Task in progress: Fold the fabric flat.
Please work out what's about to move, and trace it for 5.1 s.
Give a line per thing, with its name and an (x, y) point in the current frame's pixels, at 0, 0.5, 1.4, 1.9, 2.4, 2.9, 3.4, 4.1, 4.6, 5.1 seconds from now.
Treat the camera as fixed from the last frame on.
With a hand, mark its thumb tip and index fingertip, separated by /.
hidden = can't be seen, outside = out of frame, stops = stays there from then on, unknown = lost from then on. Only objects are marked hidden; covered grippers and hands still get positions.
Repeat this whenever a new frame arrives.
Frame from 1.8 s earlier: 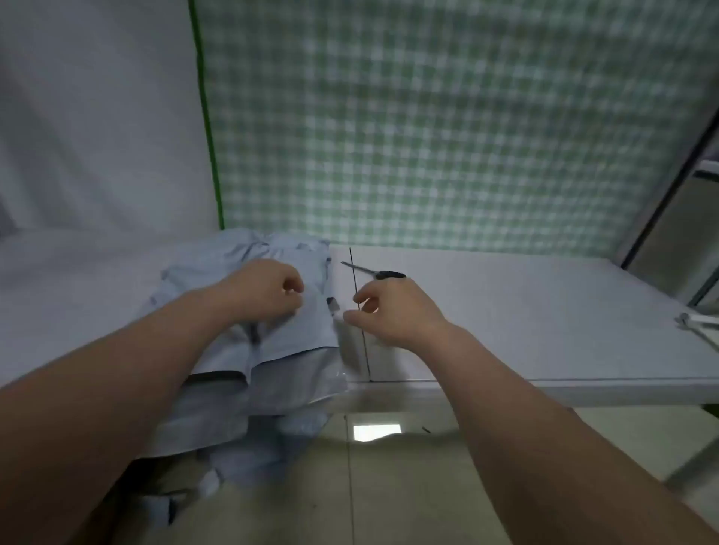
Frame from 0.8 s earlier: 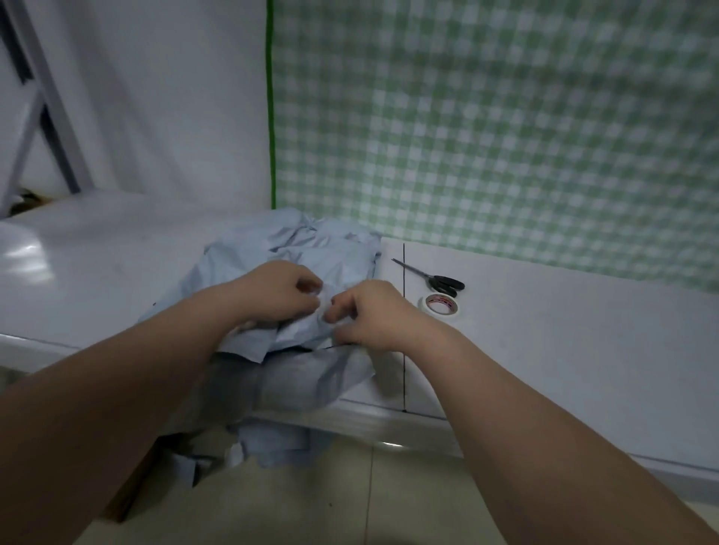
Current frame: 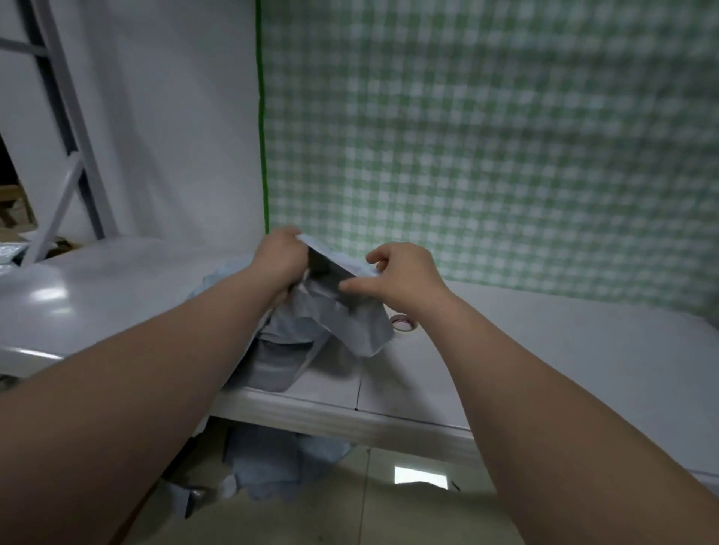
light blue fabric pouch: (320, 306) (474, 270) (503, 295) (501, 340) (498, 351) (495, 379) (484, 386) (482, 385) (486, 374) (492, 371)
left hand: (301, 252)/(317, 254) (450, 217)/(464, 215) (468, 259)/(477, 257) (441, 328)/(454, 326) (438, 347)/(453, 347) (436, 383)/(449, 391) (492, 347)/(500, 320) (492, 356)/(497, 334) (494, 349)/(497, 326) (493, 358)/(490, 330)
right hand: (341, 281)/(365, 261) (540, 232)/(523, 231) (564, 301)/(555, 298) (575, 374)/(551, 364) (583, 384)/(563, 367) (556, 426)/(538, 425) (502, 346)/(503, 323) (497, 351)/(502, 331) (500, 341)/(503, 324) (506, 349)/(528, 333)

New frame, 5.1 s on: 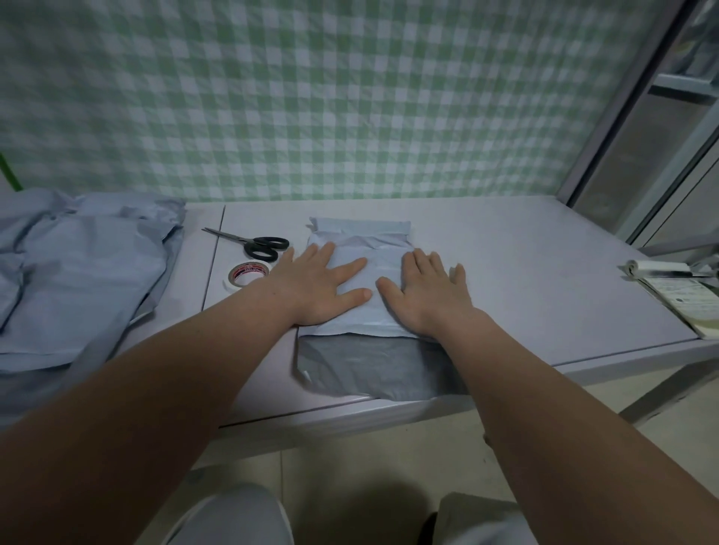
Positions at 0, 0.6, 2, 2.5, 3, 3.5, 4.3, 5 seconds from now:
light blue fabric pouch: (373, 303) (371, 320) (366, 310) (365, 302) (358, 309) (356, 303) (358, 306) (364, 302)
left hand: (370, 293)/(364, 256) (355, 323)/(376, 296) (287, 367)/(320, 351) (296, 296)/(276, 329) (288, 293)/(280, 327) (287, 284)/(288, 294) (289, 300)/(282, 299) (368, 341)/(373, 301)
right hand: (384, 277)/(406, 250) (397, 320)/(391, 302) (451, 372)/(426, 355) (435, 306)/(449, 336) (428, 301)/(436, 330) (428, 290)/(439, 319) (429, 313)/(438, 333) (426, 309)/(437, 331)

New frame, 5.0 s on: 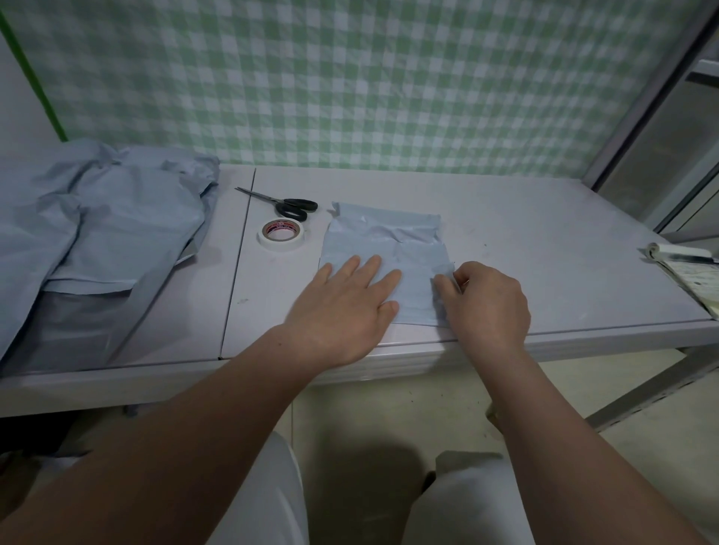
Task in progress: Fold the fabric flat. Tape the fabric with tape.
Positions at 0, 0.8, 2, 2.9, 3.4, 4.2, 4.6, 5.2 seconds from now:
light blue fabric pouch: (389, 262) (384, 255) (399, 286) (381, 249) (383, 265) (411, 287) (404, 296) (404, 296)
white tape roll: (281, 233) (281, 233) (281, 233) (281, 233) (281, 233) (281, 233) (286, 231) (383, 270)
left hand: (391, 297)/(398, 262) (389, 299)/(385, 256) (334, 293)/(341, 257) (316, 252)/(314, 234) (367, 314)/(356, 314) (313, 316)/(328, 306) (277, 244)/(282, 235) (354, 255)/(375, 254)
right hand: (447, 272)/(456, 294) (400, 286)/(390, 270) (444, 297)/(456, 337) (351, 291)/(366, 254) (370, 307)/(385, 307) (465, 320)/(446, 317) (457, 270)/(446, 265) (409, 248)/(379, 258)

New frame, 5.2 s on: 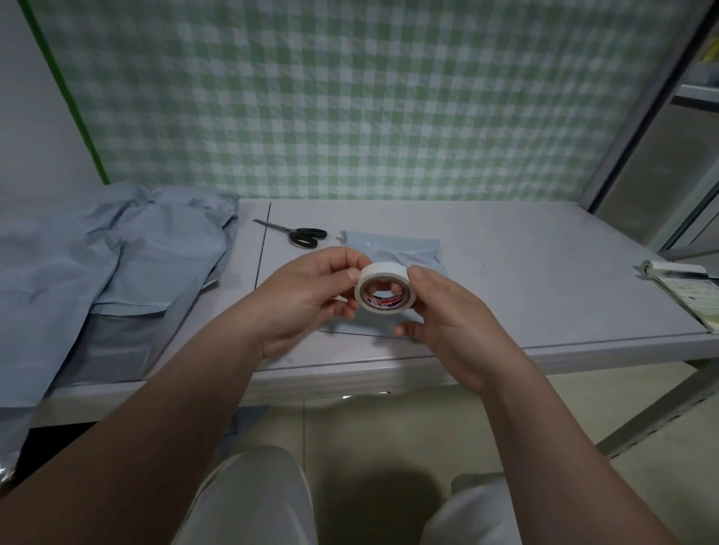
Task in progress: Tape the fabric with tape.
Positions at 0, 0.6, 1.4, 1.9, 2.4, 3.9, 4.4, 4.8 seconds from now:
white tape roll: (384, 289) (397, 270) (413, 274) (410, 281) (415, 274) (396, 286) (398, 294) (407, 297)
left hand: (359, 276)/(377, 275) (379, 264)/(389, 255) (396, 277)/(402, 263) (390, 283)/(400, 272) (402, 278)/(403, 260) (398, 281)/(405, 254) (407, 299)/(413, 272) (412, 301)/(419, 279)
right hand: (406, 268)/(380, 278) (394, 281)/(391, 293) (406, 285)/(399, 292) (407, 287)/(402, 297) (414, 279)/(402, 285) (410, 278)/(387, 296) (408, 290)/(407, 319) (418, 289)/(416, 311)

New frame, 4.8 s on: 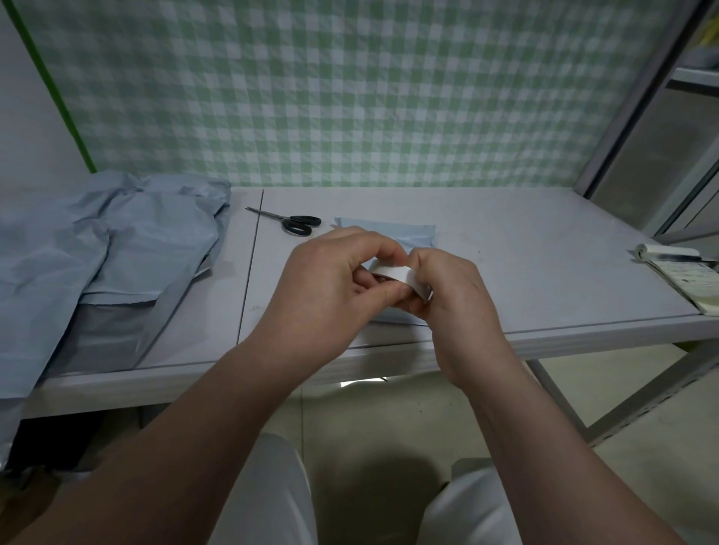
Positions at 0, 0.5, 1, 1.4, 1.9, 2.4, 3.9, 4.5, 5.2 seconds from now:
white tape roll: (401, 280) (398, 280) (403, 274) (408, 274) (408, 268) (403, 271) (388, 233) (391, 248) (388, 258)
left hand: (406, 285)/(414, 262) (405, 287)/(412, 267) (381, 257)/(395, 243) (371, 271)/(375, 278) (373, 257)/(366, 271) (395, 265)/(395, 252) (327, 211)/(332, 213) (332, 245)/(332, 252) (333, 255)/(334, 258)
right hand: (413, 273)/(411, 295) (402, 286)/(392, 299) (391, 280)/(370, 259) (396, 287)/(402, 294) (397, 282)/(410, 299) (387, 278)/(372, 277) (386, 201)/(400, 237) (376, 222)/(402, 246) (371, 237)/(385, 259)

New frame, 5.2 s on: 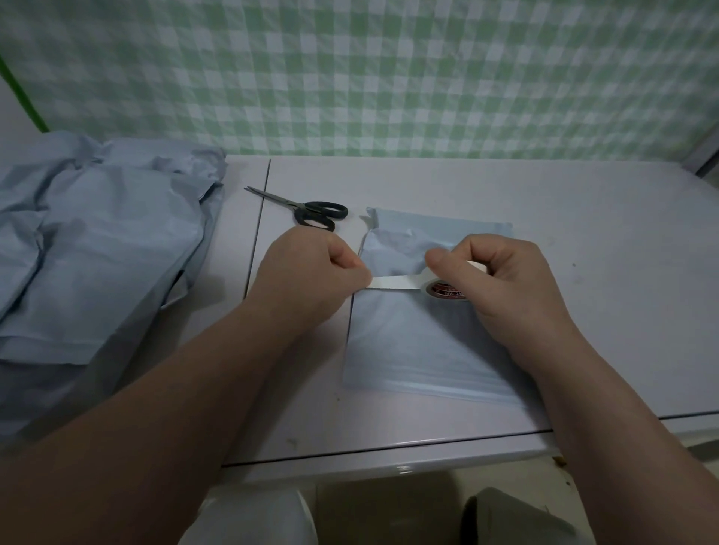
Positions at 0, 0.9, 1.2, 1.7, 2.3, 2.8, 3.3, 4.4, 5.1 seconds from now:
light blue fabric pouch: (433, 309) (433, 309) (433, 309) (435, 308) (436, 304) (438, 307) (428, 311) (434, 300) (444, 300)
left hand: (366, 270)/(368, 277) (364, 272)/(350, 269) (324, 260)/(337, 255) (432, 321)/(392, 249) (436, 325)/(386, 261) (437, 323)/(388, 261) (441, 325)/(394, 258) (407, 316)/(369, 257) (451, 332)/(419, 260)
right hand: (428, 251)/(447, 284) (418, 255)/(442, 293) (420, 251)/(441, 295) (415, 251)/(433, 290) (429, 232)/(454, 287) (424, 244)/(445, 277) (406, 243)/(433, 271) (468, 283)/(453, 264) (446, 231)/(457, 266)

